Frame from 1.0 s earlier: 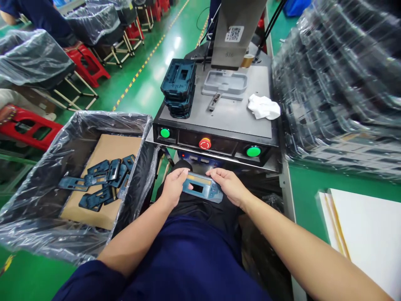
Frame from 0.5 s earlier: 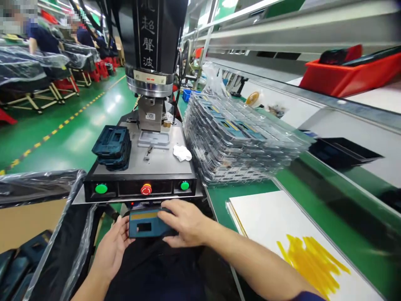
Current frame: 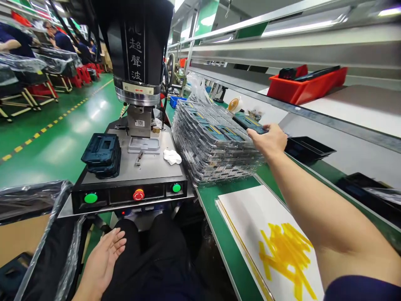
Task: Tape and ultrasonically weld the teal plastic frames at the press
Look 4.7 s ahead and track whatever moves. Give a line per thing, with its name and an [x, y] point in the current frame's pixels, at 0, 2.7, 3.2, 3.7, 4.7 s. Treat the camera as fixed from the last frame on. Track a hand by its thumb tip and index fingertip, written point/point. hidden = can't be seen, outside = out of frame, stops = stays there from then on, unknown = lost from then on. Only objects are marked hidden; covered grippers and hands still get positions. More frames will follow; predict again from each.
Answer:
teal plastic frame: [100, 147] [78, 130] [114, 256] [140, 243] [140, 238]
yellow tape strip: hidden [194, 202] [148, 214] [138, 224] [131, 235]
left hand: [116, 232]/[119, 229] [96, 150]/[63, 121] [119, 243]/[114, 248] [125, 232]/[140, 232] [131, 232]/[142, 229]
right hand: [249, 130]/[262, 127] [192, 196]/[193, 185] [158, 203]/[161, 205] [154, 228]/[149, 224] [142, 254]/[135, 252]

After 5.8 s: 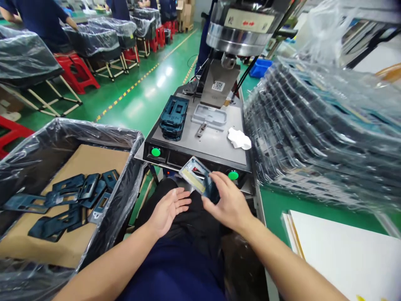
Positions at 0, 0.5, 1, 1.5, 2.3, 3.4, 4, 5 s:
teal plastic frame: [200, 178] [214, 117] [212, 111] [212, 113] [216, 115] [216, 115] [216, 115] [207, 112]
yellow tape strip: [194, 179] [209, 120] [206, 112] [206, 115] [208, 113] hidden hidden hidden
left hand: [177, 190]/[184, 190] [171, 196]/[172, 198] [168, 193]/[172, 195] [169, 193]/[173, 195] [164, 181]/[161, 174] [173, 204]/[173, 193] stops
right hand: [206, 196]/[206, 173] [218, 129]/[223, 116] [217, 120]/[216, 115] [216, 120]/[216, 116] [217, 166]/[214, 168] [223, 176]/[220, 181] [222, 175]/[220, 177] [209, 116]/[213, 114]

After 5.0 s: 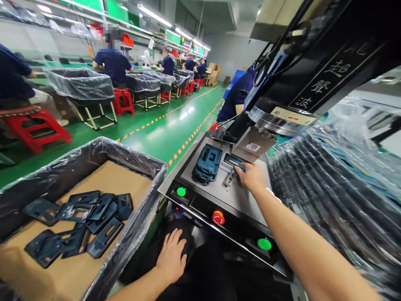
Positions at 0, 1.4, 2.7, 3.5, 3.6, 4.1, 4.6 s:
teal plastic frame: [235, 162] [244, 227] [205, 282] [201, 281] [204, 278] [214, 282] outside
yellow tape strip: hidden [247, 228] [205, 268] [204, 273] [207, 268] [220, 273] outside
left hand: [185, 257]/[187, 242] [185, 247]/[185, 240] [208, 274]/[192, 242] [189, 250]/[189, 242] [188, 247]/[187, 240] [203, 252]/[196, 240] [199, 245]/[197, 239]
right hand: [237, 167]/[241, 165] [256, 232]/[251, 235] [215, 273]/[206, 265] [213, 270]/[203, 264] [212, 277]/[206, 261] outside/[225, 282] outside

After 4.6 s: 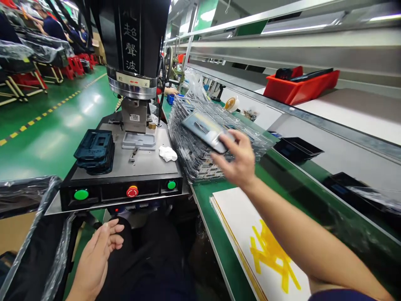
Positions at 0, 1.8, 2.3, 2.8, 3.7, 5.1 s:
teal plastic frame: [95, 145] [100, 142] [102, 188] [105, 243] [129, 246] [140, 237]
yellow tape strip: hidden hidden hidden [272, 216] [136, 224] [134, 232]
left hand: [109, 224]/[116, 220] [114, 145]/[89, 140] unknown
right hand: [214, 155]/[217, 138] [283, 178]/[284, 180] [279, 231]/[278, 228] [268, 214]/[268, 212] [145, 219]/[146, 215] [140, 247]/[138, 250]

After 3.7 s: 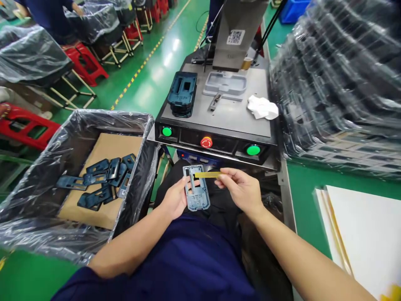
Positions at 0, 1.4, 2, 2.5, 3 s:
teal plastic frame: [196, 187] [208, 187] [211, 188] [209, 185] [204, 174]
yellow tape strip: [207, 175] [207, 181] [207, 179] [202, 177] [198, 175]
left hand: [186, 177]/[195, 177] [202, 179]/[207, 180] [207, 181]/[211, 182] [203, 181]/[208, 179] [199, 175]/[202, 167]
right hand: [219, 174]/[218, 171] [211, 195]/[208, 197] [211, 194]/[208, 196] [201, 197]/[203, 193] [207, 195]/[213, 169]

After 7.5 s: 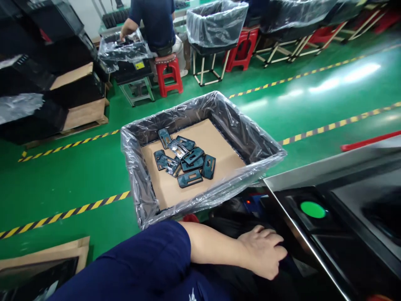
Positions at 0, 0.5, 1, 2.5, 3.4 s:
left hand: [280, 266]/[283, 254] [290, 275]/[286, 250] outside/[301, 293] outside/[306, 275] [287, 280]/[282, 270]

